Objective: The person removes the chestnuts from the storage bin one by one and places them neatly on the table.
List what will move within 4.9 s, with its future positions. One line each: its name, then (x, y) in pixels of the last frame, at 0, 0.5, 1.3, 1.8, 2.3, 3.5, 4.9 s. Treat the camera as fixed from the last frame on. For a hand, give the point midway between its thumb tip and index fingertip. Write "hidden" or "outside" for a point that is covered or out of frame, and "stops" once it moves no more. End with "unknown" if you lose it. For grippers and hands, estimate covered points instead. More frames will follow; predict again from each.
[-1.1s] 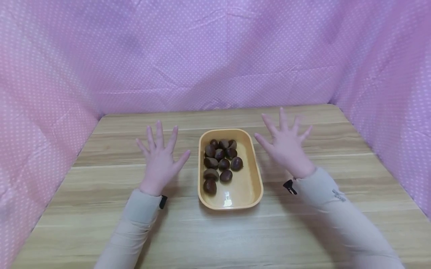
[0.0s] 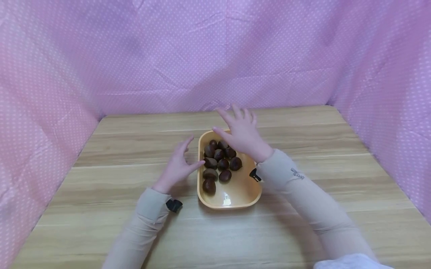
brown chestnut: (209, 151) (209, 151) (209, 151) (209, 151) (211, 147) (219, 131) (275, 138)
right hand: (213, 118) (209, 130) (204, 150) (203, 153) (205, 150) (213, 134) (271, 140)

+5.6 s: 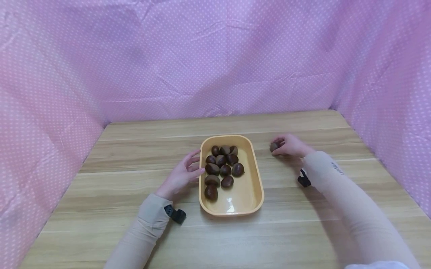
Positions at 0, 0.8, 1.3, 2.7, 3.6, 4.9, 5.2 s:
right hand: (271, 149) (267, 149) (273, 139) (222, 138) (211, 147) (211, 154) (211, 156)

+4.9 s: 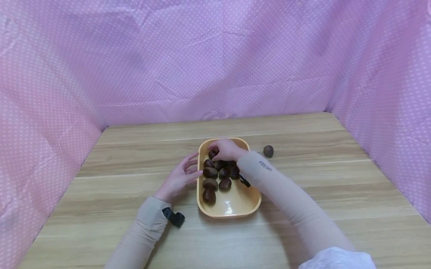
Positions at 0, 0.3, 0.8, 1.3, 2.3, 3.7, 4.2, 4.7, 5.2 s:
brown chestnut: (213, 154) (213, 154) (212, 149) (210, 146) (235, 148) (283, 149) stops
right hand: (208, 156) (208, 158) (206, 155) (206, 148) (232, 151) (281, 149) stops

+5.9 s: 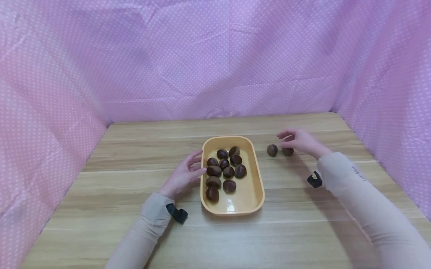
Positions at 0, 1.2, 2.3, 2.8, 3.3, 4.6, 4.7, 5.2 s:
brown chestnut: (222, 154) (222, 154) (222, 154) (222, 154) (221, 154) (216, 151) (216, 149) (218, 140)
right hand: (277, 141) (223, 134) (214, 148) (215, 153) (216, 155) (212, 153) (212, 152) (215, 142)

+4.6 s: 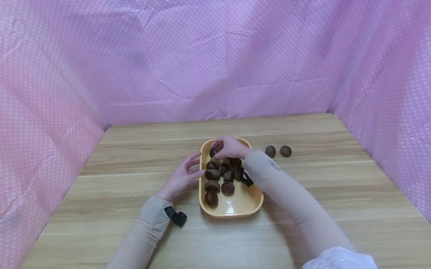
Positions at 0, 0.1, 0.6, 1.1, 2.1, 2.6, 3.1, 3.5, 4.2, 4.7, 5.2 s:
brown chestnut: (214, 152) (214, 151) (216, 142) (234, 146) (303, 144) (305, 147) (301, 149) stops
right hand: (210, 155) (210, 153) (213, 143) (232, 149) (301, 145) (305, 147) (300, 149) (298, 150) (295, 143) (273, 147) (243, 140)

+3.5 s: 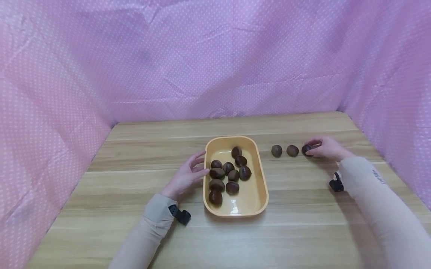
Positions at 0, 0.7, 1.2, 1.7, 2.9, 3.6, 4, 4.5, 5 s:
right hand: (306, 149) (302, 142) (279, 147) (249, 139) (212, 144) (212, 160) (212, 163) stops

